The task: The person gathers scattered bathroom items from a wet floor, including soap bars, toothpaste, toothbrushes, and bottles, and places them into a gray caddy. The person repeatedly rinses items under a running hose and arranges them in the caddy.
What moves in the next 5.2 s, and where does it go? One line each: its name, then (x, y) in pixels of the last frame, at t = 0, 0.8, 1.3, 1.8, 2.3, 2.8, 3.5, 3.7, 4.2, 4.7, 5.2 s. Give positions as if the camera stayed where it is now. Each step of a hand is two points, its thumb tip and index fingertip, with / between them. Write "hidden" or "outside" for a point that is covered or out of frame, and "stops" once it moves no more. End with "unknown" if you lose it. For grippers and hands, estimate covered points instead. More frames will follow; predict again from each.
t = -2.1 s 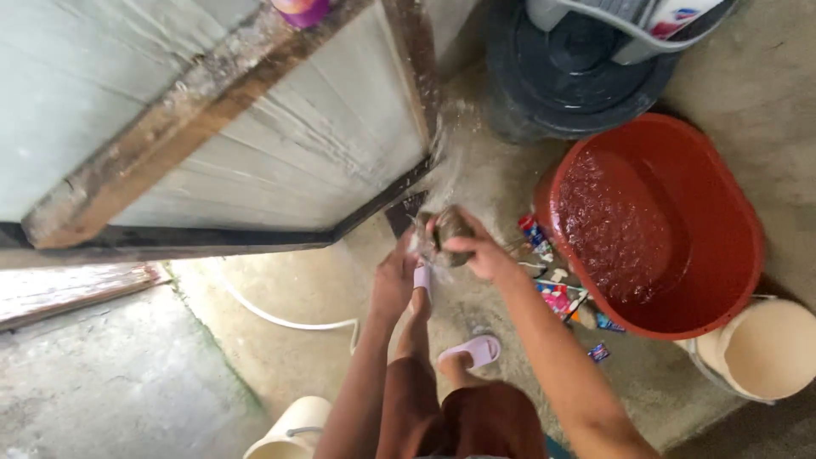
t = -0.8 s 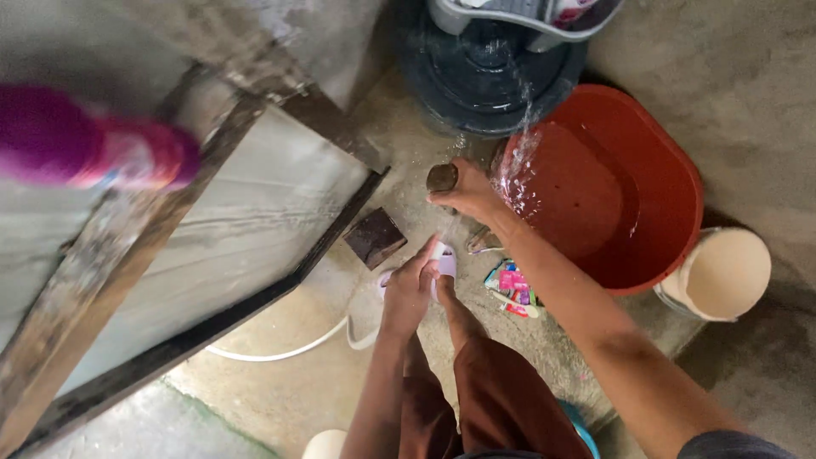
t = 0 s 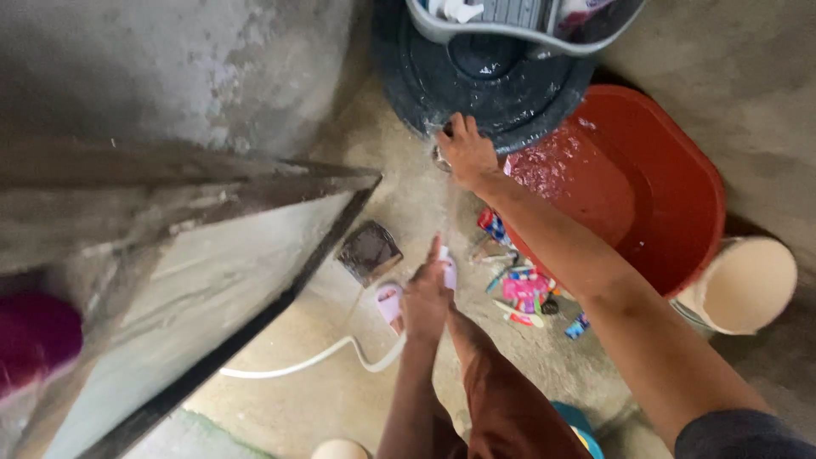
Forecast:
white water hose: (319, 357) (364, 351) outside outside outside (522, 433) (522, 317) (524, 322) (570, 338) stops
bunch of toothbrushes: (500, 274) (500, 274) (500, 274) (500, 274) (500, 274) (500, 274) (535, 313) (543, 323) (564, 346) (579, 364) (567, 344)
left hand: (442, 271)/(436, 239) (443, 277)/(440, 240) (480, 348)/(496, 324) (524, 449)/(538, 432) (548, 435)/(556, 424) (518, 353)/(523, 347) (499, 290)/(495, 283) (498, 295)/(500, 288) (551, 325)/(556, 319) (554, 288)/(555, 285) (543, 321)/(549, 323)
right hand: (454, 167)/(437, 135) (464, 201)/(467, 175) (481, 290)/(480, 278) (519, 394)/(516, 390) (541, 406)/(538, 401) (520, 343)/(522, 336) (541, 317)/(545, 315) (532, 304)/(536, 305) (547, 327)/(552, 321) (552, 340)/(548, 338) (540, 324)/(540, 323)

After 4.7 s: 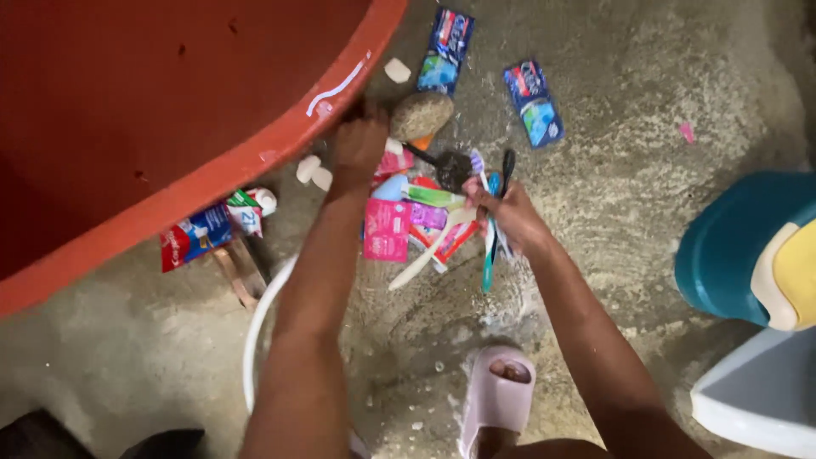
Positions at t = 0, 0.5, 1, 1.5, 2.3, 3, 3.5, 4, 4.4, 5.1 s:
white water hose: (259, 319) (259, 319) (311, 309) (257, 325) (257, 325) (246, 374) (248, 370) (246, 366) stops
bunch of toothbrushes: (493, 217) (443, 191) (439, 227) (583, 123) (577, 60) (408, 289) (392, 283) (438, 251) (468, 231) (471, 272)
blue Clear shampoo sachet: (533, 103) (533, 103) (533, 103) (577, 31) (562, 57) (337, 258) (350, 258) stops
blue Clear shampoo sachet: (445, 51) (445, 51) (445, 51) (469, 47) (397, 180) (304, 275) stops
red and white toothpaste tube: (259, 201) (259, 201) (259, 201) (259, 201) (259, 201) (259, 201) (259, 201) (309, 233) (333, 249) (313, 264)
small light blue cap: (390, 189) (405, 169) (407, 197) (407, 197) (407, 197) (407, 197) (407, 197) (407, 197) hidden hidden
left hand: (375, 124)/(373, 118) (406, 201)/(417, 188) (410, 231)/(408, 204) (431, 125)/(416, 84) (378, 243)/(368, 210) (346, 281)/(339, 266) (338, 274)/(345, 256) (290, 218)/(290, 204) (323, 235)/(325, 232) (388, 281)/(383, 242)
right hand: (470, 189)/(466, 191) (416, 207)/(419, 202) (418, 215)/(415, 177) (541, 93)/(552, 50) (564, 83)/(587, 50) (370, 251)/(376, 253) (354, 256)/(353, 241) (394, 236)/(400, 233) (423, 230)/(421, 202) (416, 276)/(423, 259)

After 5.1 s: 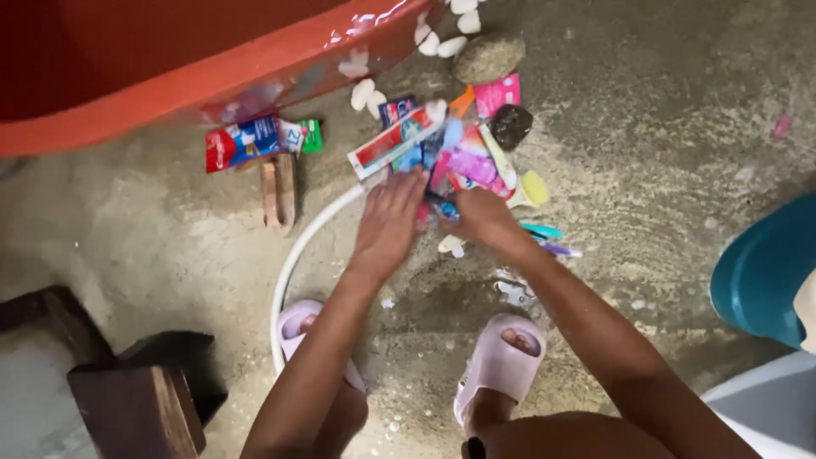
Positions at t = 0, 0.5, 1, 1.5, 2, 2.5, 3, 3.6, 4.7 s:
white water hose: (291, 259) (267, 276) (284, 272) (284, 272) (284, 272) (274, 447) (286, 416) hidden hidden
bunch of toothbrushes: (504, 227) (494, 205) (448, 202) (431, 198) (431, 233) (457, 188) (489, 178) (456, 269) hidden
yellow long-handled scrub brush: (513, 200) (513, 200) (513, 200) (513, 200) (492, 193) hidden hidden (275, 227) hidden
small green and white sachet: (302, 136) (302, 136) (268, 154) (366, 182) (453, 207) stops
left hand: (421, 220)/(423, 173) (363, 207)/(365, 187) (308, 157)/(296, 138) (413, 150)/(404, 147) (444, 210)/(452, 157) (354, 233)/(401, 193) (427, 238)/(455, 204) (362, 407)/(344, 249) unknown
right hand: (447, 223)/(456, 206) (443, 179)/(444, 167) (424, 163)/(424, 167) (416, 194)/(412, 161) (419, 222)/(416, 199) (436, 152)/(441, 140) (501, 186)/(499, 163) (443, 267)/(434, 223) unknown

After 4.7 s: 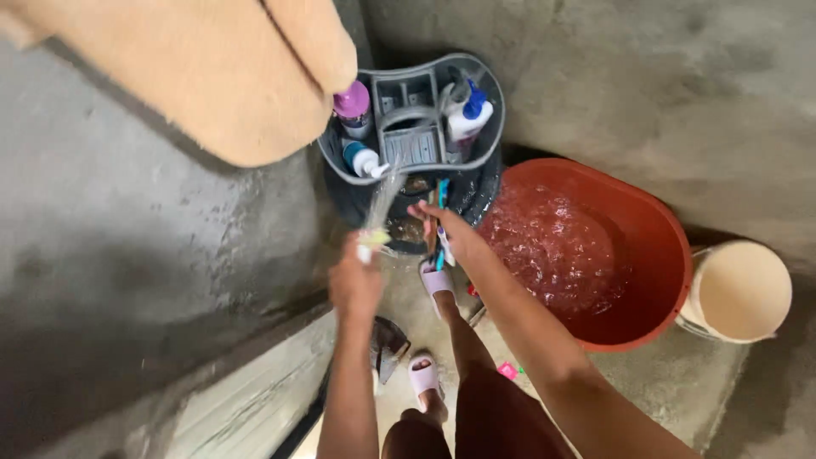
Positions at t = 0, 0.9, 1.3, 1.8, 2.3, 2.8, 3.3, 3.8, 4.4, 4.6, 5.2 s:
white water hose: (365, 252) (304, 159) (304, 155) (333, 124) (262, 250) (264, 249) (293, 281) (380, 374) (472, 448) (494, 457) outside
bunch of toothbrushes: (437, 227) (445, 201) (460, 166) (439, 69) (411, 58) (423, 53) stops
yellow long-handled scrub brush: (374, 238) (378, 116) (374, 87) (356, 132) (361, 124) (367, 116) (372, 108) stops
small light blue cap: hidden hidden hidden hidden hidden hidden (426, 185) (420, 217) stops
left hand: (375, 250)/(359, 234) (371, 107)/(361, 87) (368, 76)/(358, 64) (350, 131)/(325, 118) (360, 143)/(336, 151) (358, 150)/(339, 160) (413, 230)/(396, 232) (427, 306)/(425, 317) (521, 388)/(517, 392) (544, 404)/(541, 402) (544, 402)/(559, 384)
right hand: (423, 201)/(419, 205) (433, 172)/(436, 173) (440, 137)/(446, 142) (403, 45)/(412, 43) (383, 58)/(397, 42) (405, 83)/(416, 33) (436, 151)/(414, 155) (437, 296)/(427, 301) (500, 418)/(474, 429) (522, 430)/(501, 430) (553, 402)/(548, 399)

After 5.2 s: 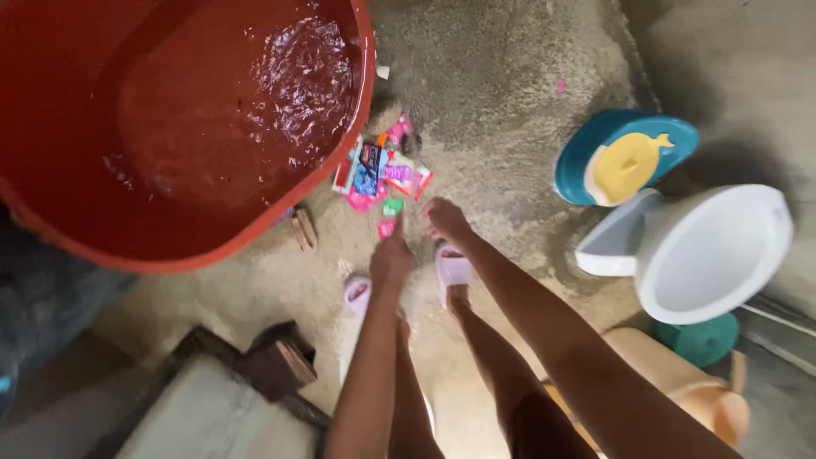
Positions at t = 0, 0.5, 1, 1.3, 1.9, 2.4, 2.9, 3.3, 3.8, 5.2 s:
white water hose: (430, 414) (406, 295) (398, 289) (393, 284) (341, 447) outside outside outside outside outside
speckled beige oval stone: (386, 115) (386, 115) (386, 109) (378, 110) (323, 257) outside outside outside stops
small dark rough stone: (409, 144) hidden hidden hidden (398, 262) (69, 311) hidden hidden hidden outside
small light blue cap: outside outside outside outside outside outside outside outside (85, 167) (85, 167)
left hand: (403, 248)/(399, 210) (398, 179)/(398, 151) (388, 170)/(386, 145) (385, 176)/(384, 145) (383, 335)/(372, 293) outside outside outside outside outside
right hand: (428, 212)/(422, 215) (404, 121)/(408, 105) (400, 116)/(394, 104) (389, 128)/(391, 105) (354, 221)/(358, 213) outside outside outside outside outside

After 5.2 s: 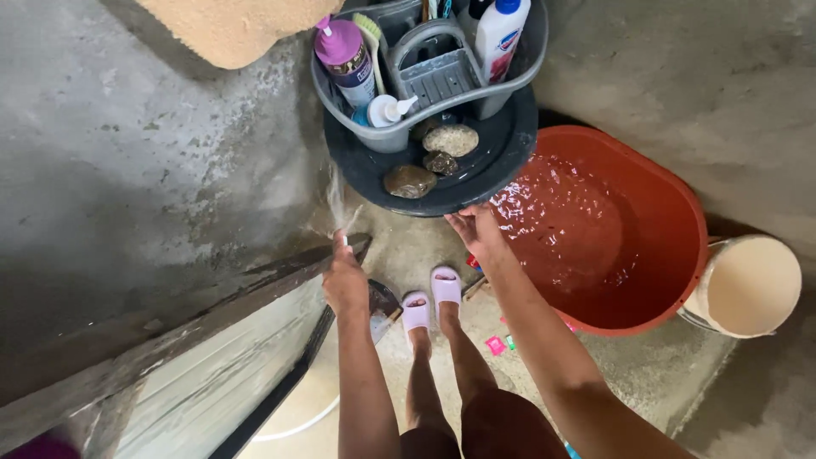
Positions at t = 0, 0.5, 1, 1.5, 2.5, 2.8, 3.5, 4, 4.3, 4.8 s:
white water hose: (306, 423) (306, 426) (325, 411) (350, 355) outside outside outside outside outside (290, 415)
small brown stone: (426, 129) (426, 129) (426, 129) (384, 219) outside outside (209, 362) hidden hidden hidden
dark round bin lid: (431, 143) (431, 145) (414, 168) stops
left hand: (349, 252)/(336, 230) (344, 250)/(333, 233) (391, 273)/(384, 254) (422, 259)/(412, 238) (347, 456)/(325, 435) outside outside outside/(251, 428) (356, 381)/(355, 352) (383, 310)/(382, 291)
right hand: (463, 212)/(462, 198) (464, 214)/(464, 196) (464, 194)/(468, 193) (414, 150)/(416, 126) outside (206, 450)/outside (240, 412)/(247, 418) (273, 320)/(275, 330) (367, 290)/(365, 284) (403, 207)/(403, 158)

